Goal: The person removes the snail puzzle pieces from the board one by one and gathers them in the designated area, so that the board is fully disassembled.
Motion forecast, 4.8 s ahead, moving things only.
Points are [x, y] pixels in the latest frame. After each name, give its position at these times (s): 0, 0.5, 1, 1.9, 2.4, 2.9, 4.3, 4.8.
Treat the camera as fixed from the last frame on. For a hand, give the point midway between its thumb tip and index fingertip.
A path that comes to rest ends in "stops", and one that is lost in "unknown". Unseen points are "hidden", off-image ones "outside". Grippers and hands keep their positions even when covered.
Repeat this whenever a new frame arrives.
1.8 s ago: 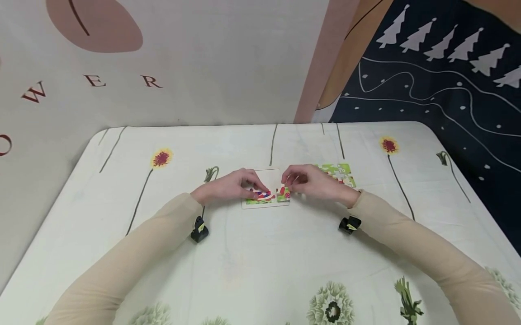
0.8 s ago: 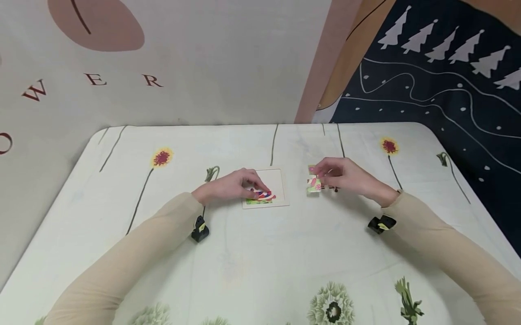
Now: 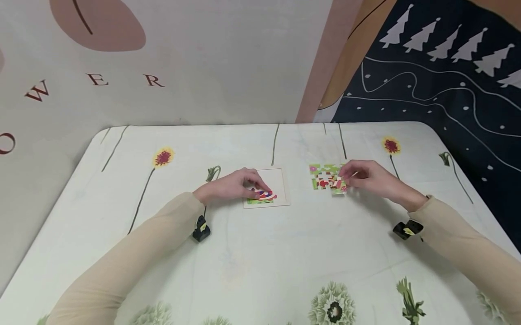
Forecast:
green corner puzzle piece with red spots: [338, 188] [348, 190] [355, 193] stops
left hand: [258, 195] [258, 195] [258, 195] [258, 195] [257, 195] [250, 192] [246, 195] [246, 194]
right hand: [336, 180] [345, 184] [350, 188] [350, 189] [349, 191] [341, 183] [278, 189] [269, 194]

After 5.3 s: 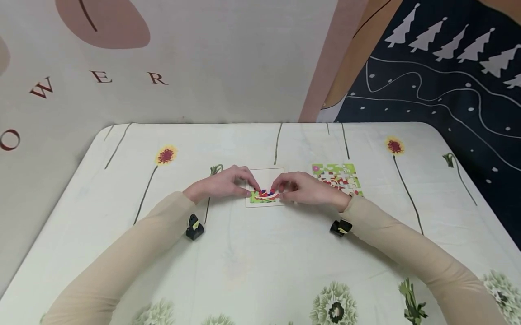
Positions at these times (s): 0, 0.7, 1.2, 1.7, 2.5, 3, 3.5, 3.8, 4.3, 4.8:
puzzle piece with red and purple stripes: [269, 196] [268, 197] [270, 200] [283, 197] [307, 194] [324, 192] [336, 193] [340, 196] stops
right hand: [269, 194] [267, 194] [268, 195] [280, 193] [306, 189] [323, 187] [333, 188] [337, 192] stops

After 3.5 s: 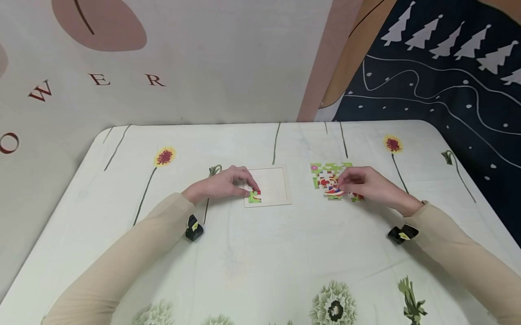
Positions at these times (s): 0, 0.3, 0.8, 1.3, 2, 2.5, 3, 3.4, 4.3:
left hand: [247, 194] [247, 194] [247, 194] [247, 194] [246, 192] [242, 180] [242, 175] stops
right hand: [332, 187] [335, 191] [337, 190] [335, 191] [318, 184] [290, 184] [270, 188] [261, 190] [251, 191]

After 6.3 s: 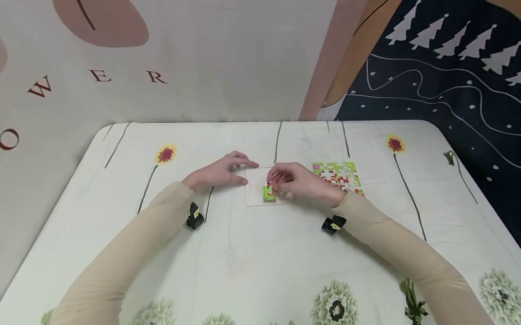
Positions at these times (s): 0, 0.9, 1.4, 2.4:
green corner puzzle piece with yellow curve: [269, 193] [297, 190] [312, 191] [324, 196]
right hand: [264, 185] [293, 181] [308, 184] [319, 189]

